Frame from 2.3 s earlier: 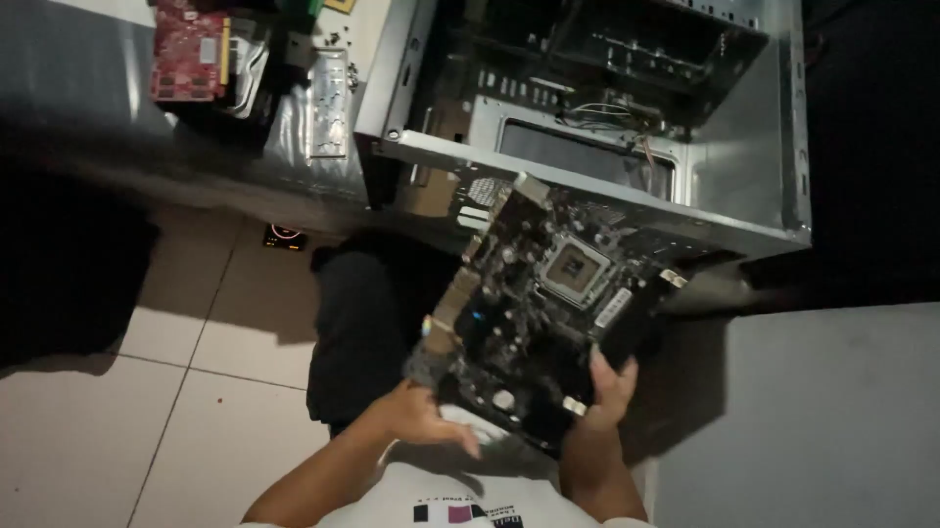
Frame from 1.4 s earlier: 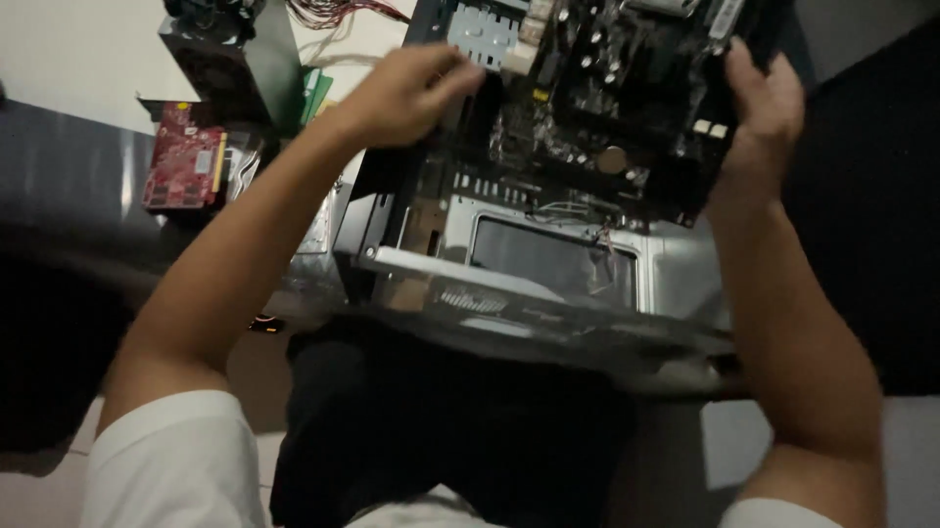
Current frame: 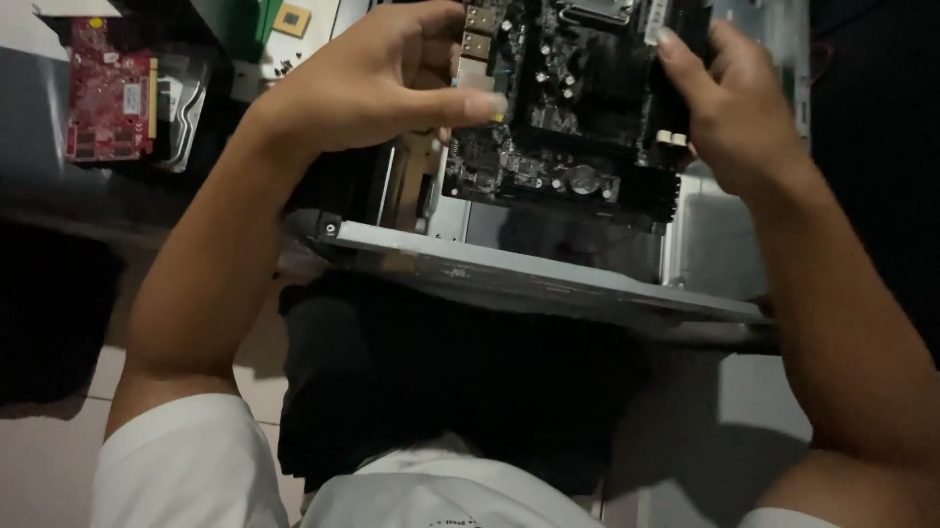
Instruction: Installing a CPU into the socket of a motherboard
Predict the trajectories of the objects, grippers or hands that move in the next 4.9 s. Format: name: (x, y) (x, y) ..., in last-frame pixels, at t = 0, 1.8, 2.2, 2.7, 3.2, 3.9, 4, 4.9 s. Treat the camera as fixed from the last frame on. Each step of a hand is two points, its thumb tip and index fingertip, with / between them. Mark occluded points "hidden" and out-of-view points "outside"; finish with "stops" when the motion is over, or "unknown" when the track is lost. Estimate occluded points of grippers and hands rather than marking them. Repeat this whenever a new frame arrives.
black motherboard: (576, 95) (784, 88) (506, 299) (484, 327) (510, 269) (501, 267) (513, 266) (517, 275)
open metal computer case: (566, 205) (566, 205) (566, 205) outside outside outside stops
left hand: (489, 118)/(504, 58) (433, 345)/(490, 153) (408, 397)/(409, 310) (393, 353)/(421, 287) (423, 284)/(449, 257) (441, 266)/(450, 258) (450, 262)/(468, 239) (438, 231)/(413, 202)
right hand: (668, 44)/(653, 53) outside (791, 189)/(732, 117) (595, 59)/(690, 41) outside (675, 168)/(667, 165) (666, 210)/(660, 200) (627, 214)/(655, 202)

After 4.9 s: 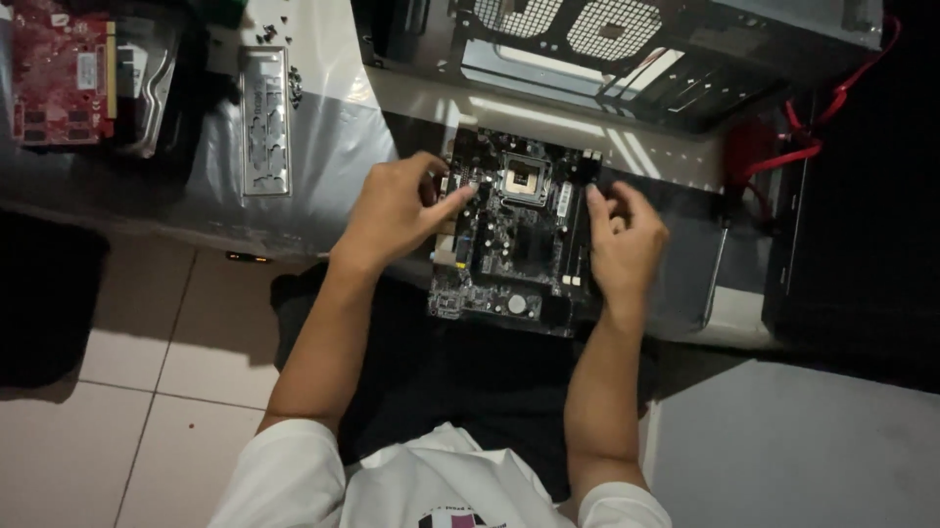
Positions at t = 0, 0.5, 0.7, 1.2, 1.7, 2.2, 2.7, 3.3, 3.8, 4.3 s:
black motherboard: (514, 230) (516, 226) (516, 223) (517, 227) (517, 225) (522, 206) (514, 212) (513, 211) (511, 206) (505, 209)
left hand: (463, 195)/(441, 171) (469, 205)/(462, 143) (470, 201)/(461, 145) (465, 197)/(458, 150) (472, 285)/(477, 211) (467, 200)/(444, 148) (467, 201)/(452, 152) (477, 222)/(470, 140) (476, 222)/(473, 175) (469, 209)/(468, 177)
right hand: (592, 192)/(609, 184) (585, 180)/(596, 152) (591, 177)/(608, 148) (554, 293)/(576, 265) (598, 236)/(602, 233) (593, 206)/(625, 159) (607, 207)/(609, 184) (602, 209)/(604, 192) (628, 218)/(607, 194) (658, 234)/(605, 192)

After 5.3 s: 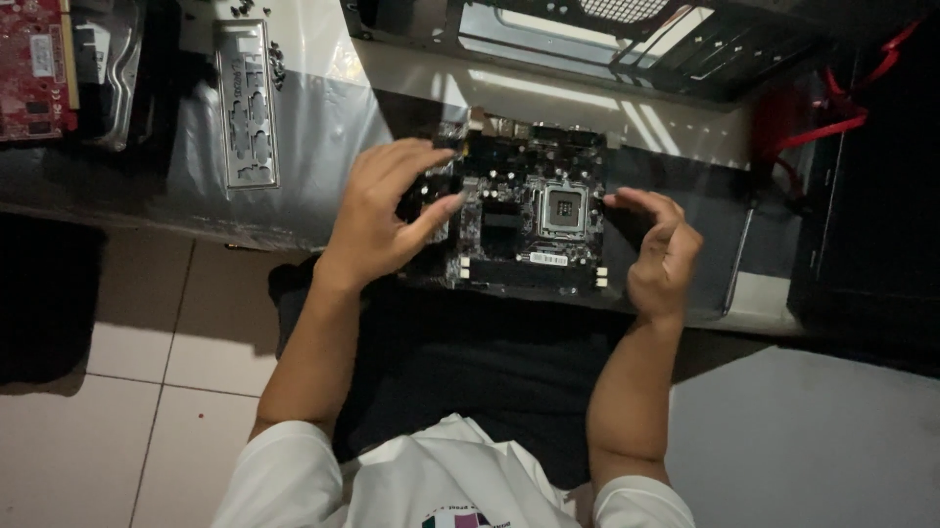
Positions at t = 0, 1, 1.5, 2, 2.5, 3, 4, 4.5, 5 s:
black motherboard: (504, 205) (518, 206) (521, 208) (524, 193) (537, 191) (537, 200) stops
left hand: (461, 200)/(451, 153) (450, 265)/(431, 232) (447, 263)/(422, 145) (481, 292)/(440, 233) (479, 180)/(445, 117) (480, 195)/(462, 123) (476, 210)/(470, 127) (470, 190)/(463, 127) (459, 180)/(462, 128)
right hand: (675, 228)/(616, 193) (652, 210)/(628, 192) (665, 208)/(638, 194) (630, 184)/(627, 164) (531, 160)/(539, 110) (525, 191)/(535, 117) (524, 207)/(534, 123) (520, 185)/(521, 125) (518, 203)/(515, 174)

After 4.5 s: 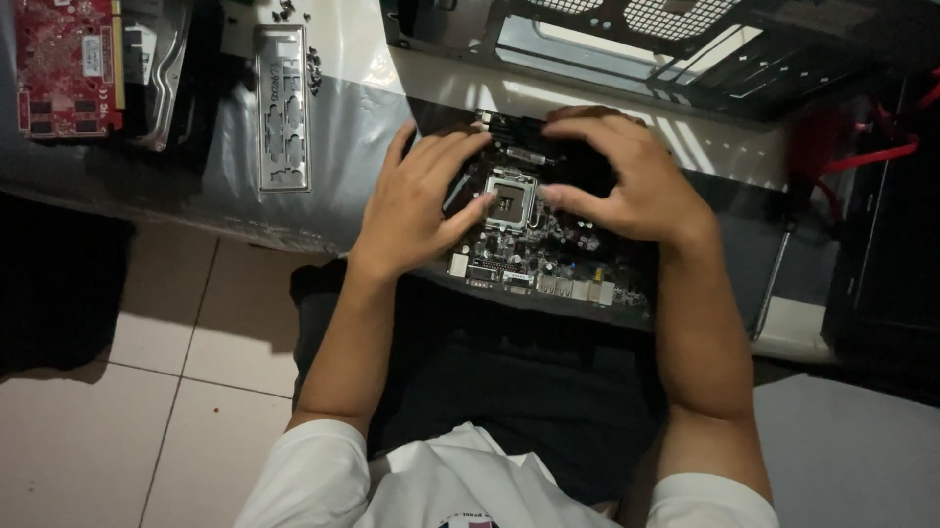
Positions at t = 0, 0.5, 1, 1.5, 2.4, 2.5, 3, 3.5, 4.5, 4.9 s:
right hand: (542, 196)/(545, 137) (539, 214)/(537, 185) (542, 220)/(546, 143) (543, 219)/(542, 145) (538, 208)/(528, 155) (534, 203)/(535, 182) (544, 230)/(546, 224) (544, 230)/(548, 223) (543, 215)/(558, 222) (542, 216)/(558, 220)

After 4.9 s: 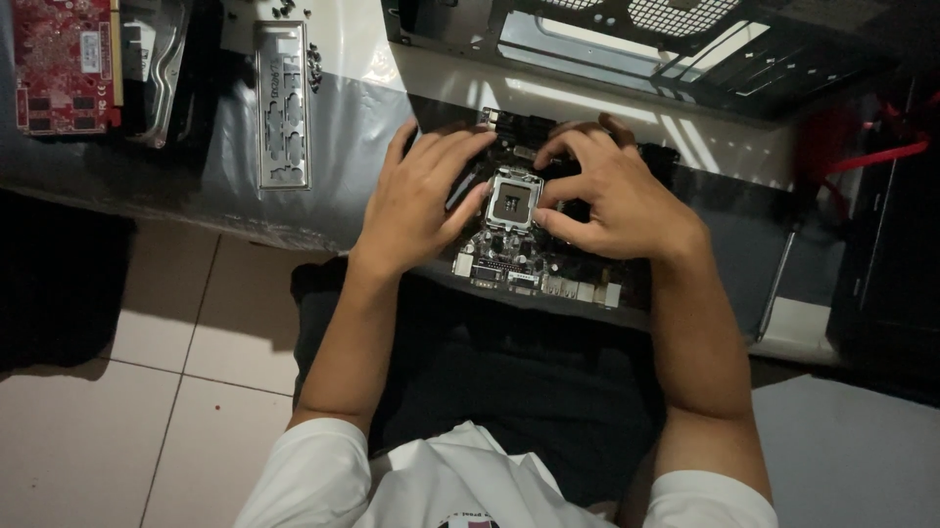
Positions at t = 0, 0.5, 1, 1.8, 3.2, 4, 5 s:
left hand: (487, 186)/(492, 136) (487, 185)/(493, 134) (489, 186)/(494, 134) (490, 187)/(494, 134) (509, 221)/(497, 134) (506, 221)/(496, 170) (507, 222)/(496, 171)
right hand: (543, 214)/(560, 218) (544, 215)/(557, 217) (543, 213)/(555, 219) (549, 208)/(559, 199) (541, 227)/(548, 213) (552, 208)/(559, 199) (562, 158)/(567, 156)

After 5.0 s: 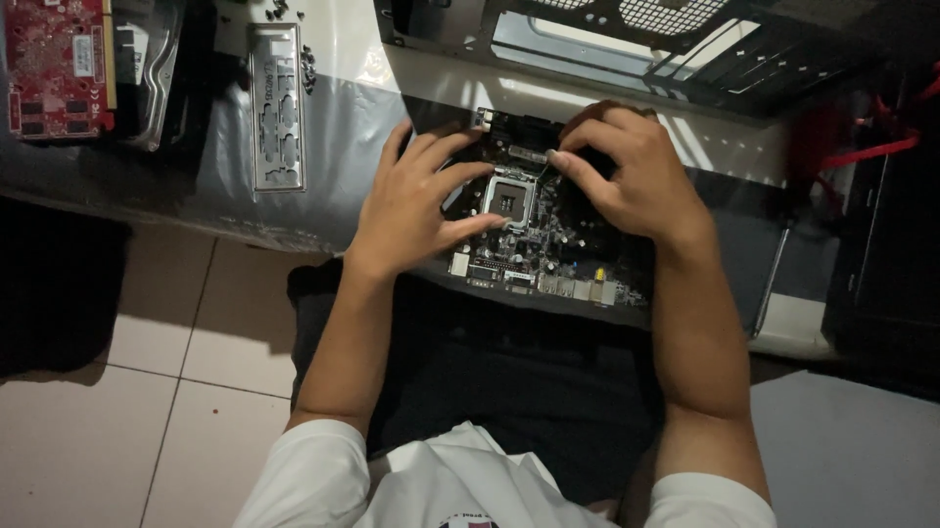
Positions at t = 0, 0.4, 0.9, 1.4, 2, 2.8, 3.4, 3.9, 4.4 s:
black motherboard: (555, 210) (555, 210) (555, 210) (555, 210) (553, 212) (546, 223) (548, 223) (537, 216) (543, 222)
left hand: (503, 222)/(491, 170) (505, 225)/(488, 170) (506, 223)/(488, 170) (503, 223)/(491, 170) (498, 222)/(484, 169) (489, 236)/(490, 169) (447, 226)/(436, 192) (445, 154)/(447, 128) (449, 152)/(427, 126)
right hand: (558, 157)/(562, 155) (556, 152)/(565, 148) (557, 146)/(565, 143) (558, 146)/(570, 133) (553, 141)/(571, 133) (586, 151)/(611, 138) (575, 162)/(598, 147) (586, 174)/(605, 151) (593, 148)/(619, 96)

